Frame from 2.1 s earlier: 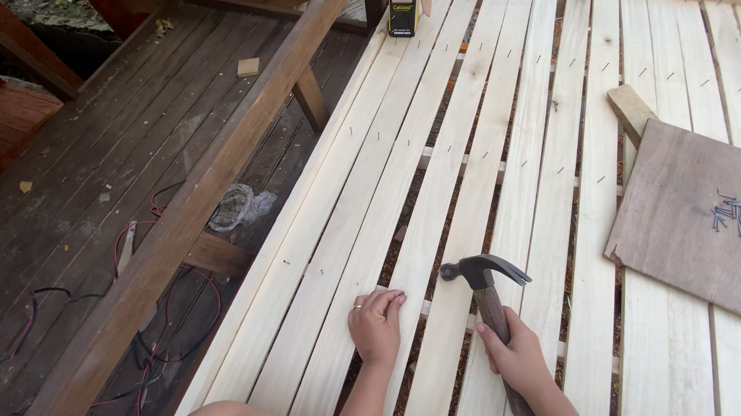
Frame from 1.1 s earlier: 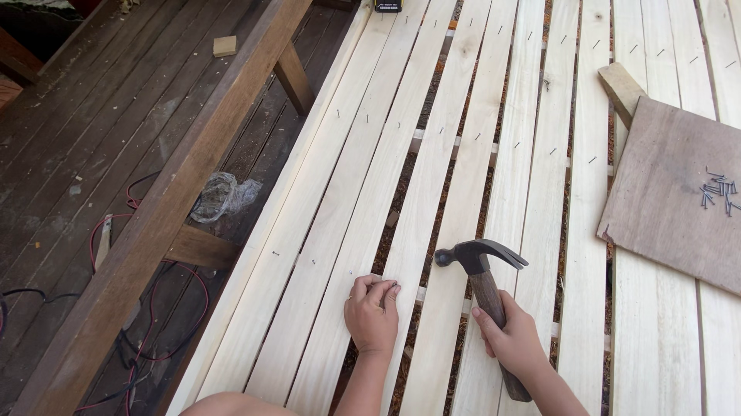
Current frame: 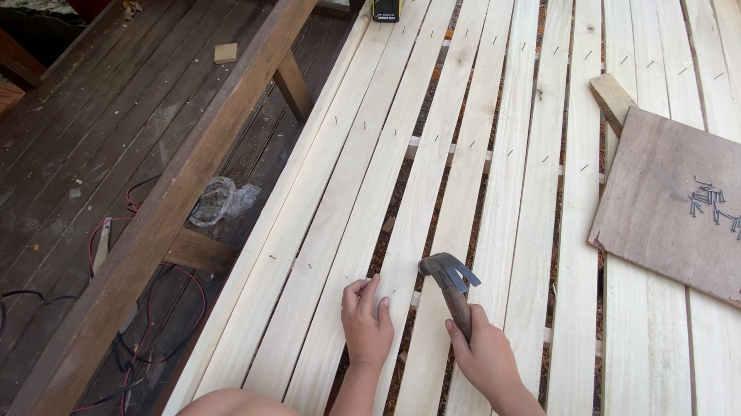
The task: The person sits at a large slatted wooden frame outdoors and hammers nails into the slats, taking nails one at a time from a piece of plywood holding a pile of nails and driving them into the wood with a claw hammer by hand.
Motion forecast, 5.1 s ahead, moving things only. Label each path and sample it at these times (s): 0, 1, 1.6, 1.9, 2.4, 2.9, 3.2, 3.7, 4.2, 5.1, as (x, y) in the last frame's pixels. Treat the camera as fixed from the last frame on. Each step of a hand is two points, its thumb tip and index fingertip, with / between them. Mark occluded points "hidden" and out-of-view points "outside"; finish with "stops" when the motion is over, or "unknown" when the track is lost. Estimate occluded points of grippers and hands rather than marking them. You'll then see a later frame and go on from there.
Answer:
claw hammer with wooden handle: (455, 297) (438, 313) (438, 317) (524, 322) outside outside outside outside (728, 309) (498, 287)
small metal nail: hidden hidden hidden hidden hidden hidden hidden hidden (614, 191) (433, 287)
left hand: (381, 301)/(376, 279) (356, 295)/(330, 272) (360, 300)/(335, 277) (439, 305)/(431, 274) (638, 301)/(656, 281) (700, 222)/(717, 215) (700, 215)/(706, 216) (712, 209)/(715, 206) (614, 194)/(612, 186) (428, 285)/(426, 284)
right hand: (448, 323)/(462, 329) (428, 338)/(445, 317) (435, 345)/(451, 346) (513, 349)/(521, 363) (718, 353)/(709, 368) outside outside/(738, 338) (736, 325)/(722, 329) (697, 314)/(690, 326) (484, 308)/(487, 313)

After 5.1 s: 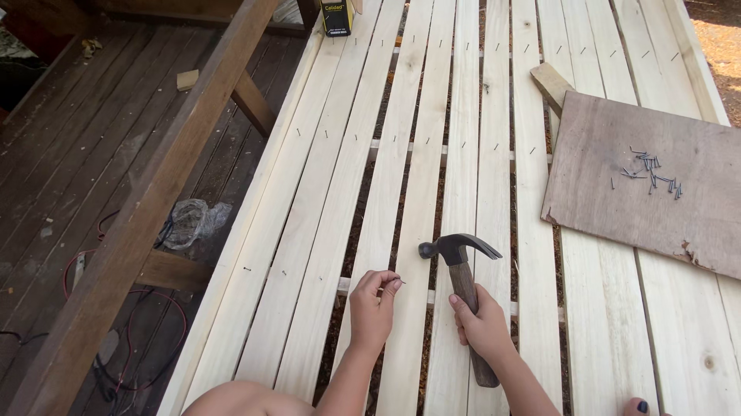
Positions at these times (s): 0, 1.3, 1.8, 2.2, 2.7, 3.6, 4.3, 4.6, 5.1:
claw hammer with wooden handle: (461, 275) (461, 279) (462, 278) (458, 291) (452, 327) (464, 301) (446, 323) (473, 324) (446, 316)
small metal nail: (401, 281) (405, 293) (409, 293) (410, 292) (408, 292) (410, 295) hidden hidden hidden
left hand: (396, 279)/(395, 279) (405, 293)/(404, 291) (409, 294)/(407, 293) (409, 295)/(407, 293) (406, 295)/(405, 293) (392, 298)/(386, 282) (378, 300)/(355, 271) stops
right hand: (450, 295)/(453, 300) (449, 299)/(457, 309) (450, 299)/(456, 307) (453, 317)/(467, 321) (452, 351)/(463, 345) (459, 326)/(474, 329) (445, 344)/(459, 329) (456, 341)/(466, 324) (444, 344)/(456, 344)

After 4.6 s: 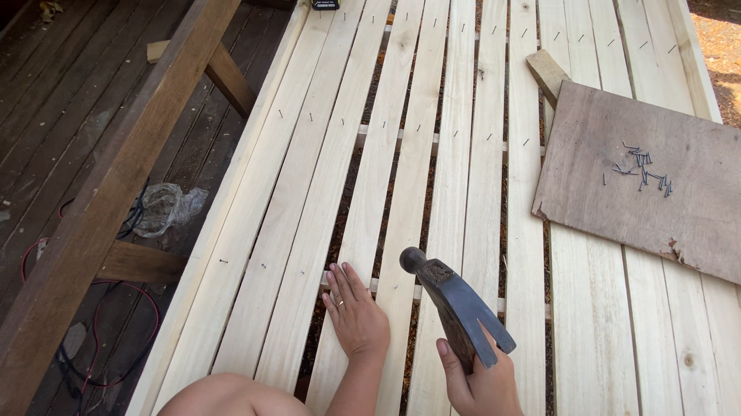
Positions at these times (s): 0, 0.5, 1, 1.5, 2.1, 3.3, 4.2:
claw hammer with wooden handle: (459, 322) (432, 312) (561, 290) (624, 311) (604, 309) (548, 302) (537, 301)
plywood board holding nails: (651, 177) (651, 177) (651, 177) (655, 191) (605, 196) (550, 202) (550, 202)
left hand: (364, 293)/(343, 264) (364, 297)/(344, 264) (447, 270)/(454, 247) (554, 214)/(533, 186) (507, 233)/(484, 221) (499, 217)/(493, 212) (460, 252)/(462, 247)
right hand: (442, 340)/(452, 322) (430, 340)/(441, 339) (542, 310)/(544, 322) (599, 323)/(597, 337) (580, 324)/(577, 334) (528, 320)/(530, 330) (521, 321)/(534, 330)

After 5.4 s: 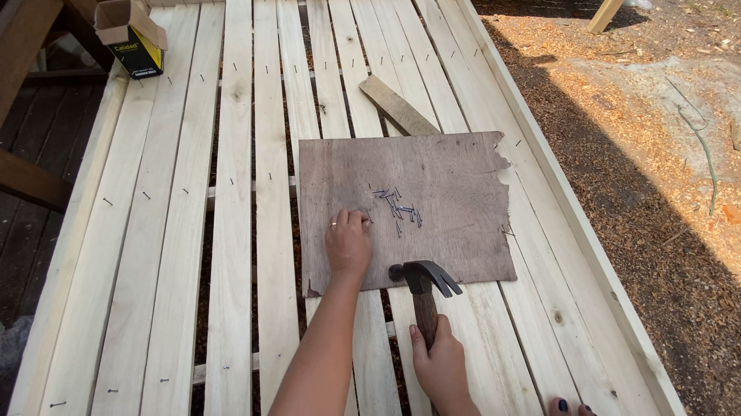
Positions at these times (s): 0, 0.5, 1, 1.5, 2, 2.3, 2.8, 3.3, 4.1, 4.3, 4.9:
claw hammer with wooden handle: (424, 303) (419, 300) (426, 300) (425, 293) (426, 288) (416, 298) (395, 325) (395, 326) (395, 329) (389, 330) (369, 350)
small metal nail: (369, 218) (311, 345) (335, 348) (333, 342) (303, 339) (296, 345) (322, 332) (323, 333) (329, 334) stops
left hand: (367, 222)/(364, 219) (310, 346)/(312, 338) (336, 350)/(338, 343) (332, 340)/(333, 334) (301, 339)/(303, 336) (294, 344)/(296, 343) (317, 331)/(317, 331) (321, 332)/(322, 333) (330, 335)/(327, 335) stops
right hand: (414, 326)/(426, 332) (407, 324)/(425, 325) (414, 330)/(433, 321) (416, 324)/(433, 317) (416, 320)/(431, 312) (408, 333)/(425, 317) (392, 357)/(405, 343) (393, 360)/(407, 346) (391, 363)/(406, 349) (386, 364)/(399, 349) (369, 386)/(382, 367)

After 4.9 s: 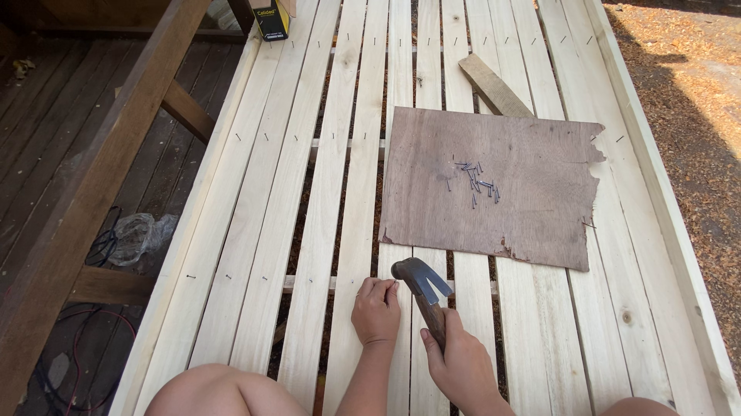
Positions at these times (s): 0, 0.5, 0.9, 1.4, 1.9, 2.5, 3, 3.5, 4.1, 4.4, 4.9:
claw hammer with wooden handle: (430, 303) (441, 301) (441, 294) (428, 300) (477, 281) (521, 272) (500, 273) (479, 288) (480, 287) (480, 288) (477, 300)
small metal nail: hidden hidden hidden hidden hidden (449, 185) (422, 201) (426, 285) (428, 282) stops
left hand: (394, 284)/(392, 286) (381, 304)/(365, 285) (379, 301)/(358, 280) (378, 302)/(359, 280) (410, 275)/(405, 261) (440, 198)/(448, 197) (421, 207)/(424, 196) (423, 286)/(420, 286) (426, 280)/(424, 283) (433, 284)/(429, 285) (434, 284)/(429, 288)
right hand: (425, 331)/(439, 320) (436, 327)/(452, 318) (430, 328)/(445, 312) (419, 332)/(436, 314) (468, 307)/(481, 305) (505, 290)/(509, 298) (485, 295)/(490, 305) (467, 312)/(478, 311) (468, 310)/(479, 310) (467, 310)/(480, 308) (471, 331)/(486, 321)

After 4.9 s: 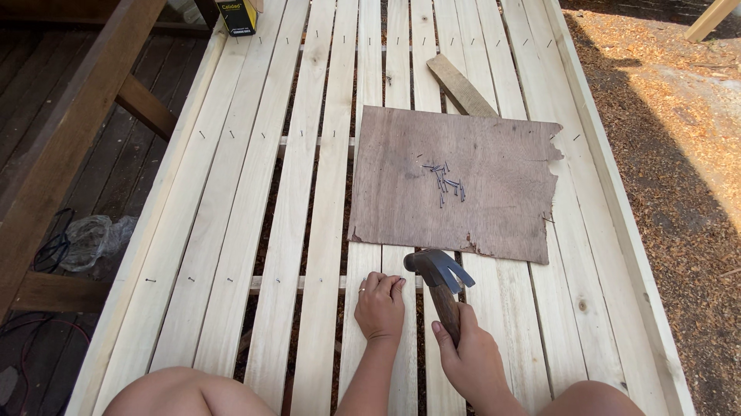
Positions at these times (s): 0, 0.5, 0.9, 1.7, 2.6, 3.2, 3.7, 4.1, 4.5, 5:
claw hammer with wooden handle: (442, 295) (434, 300) (439, 298) (442, 299) (437, 300) (482, 290) (503, 272) (495, 270) (502, 270) (473, 277)
small metal nail: hidden hidden hidden hidden hidden hidden hidden (442, 213) (412, 232) (408, 256)
left hand: (403, 281)/(398, 284) (400, 284)/(396, 283) (387, 308)/(386, 303) (388, 308)/(385, 303) (387, 311)/(386, 303) (387, 302)/(386, 294) (436, 224)/(431, 217) (440, 219)/(434, 214) (419, 234)/(412, 239) (405, 262)/(409, 250)
right hand: (436, 324)/(451, 314) (431, 329)/(444, 326) (435, 327)/(450, 321) (428, 327)/(445, 315) (427, 332)/(445, 322) (471, 309)/(473, 325) (488, 290)/(491, 301) (480, 289)/(482, 297) (485, 289)/(490, 292) (463, 300)/(469, 299)

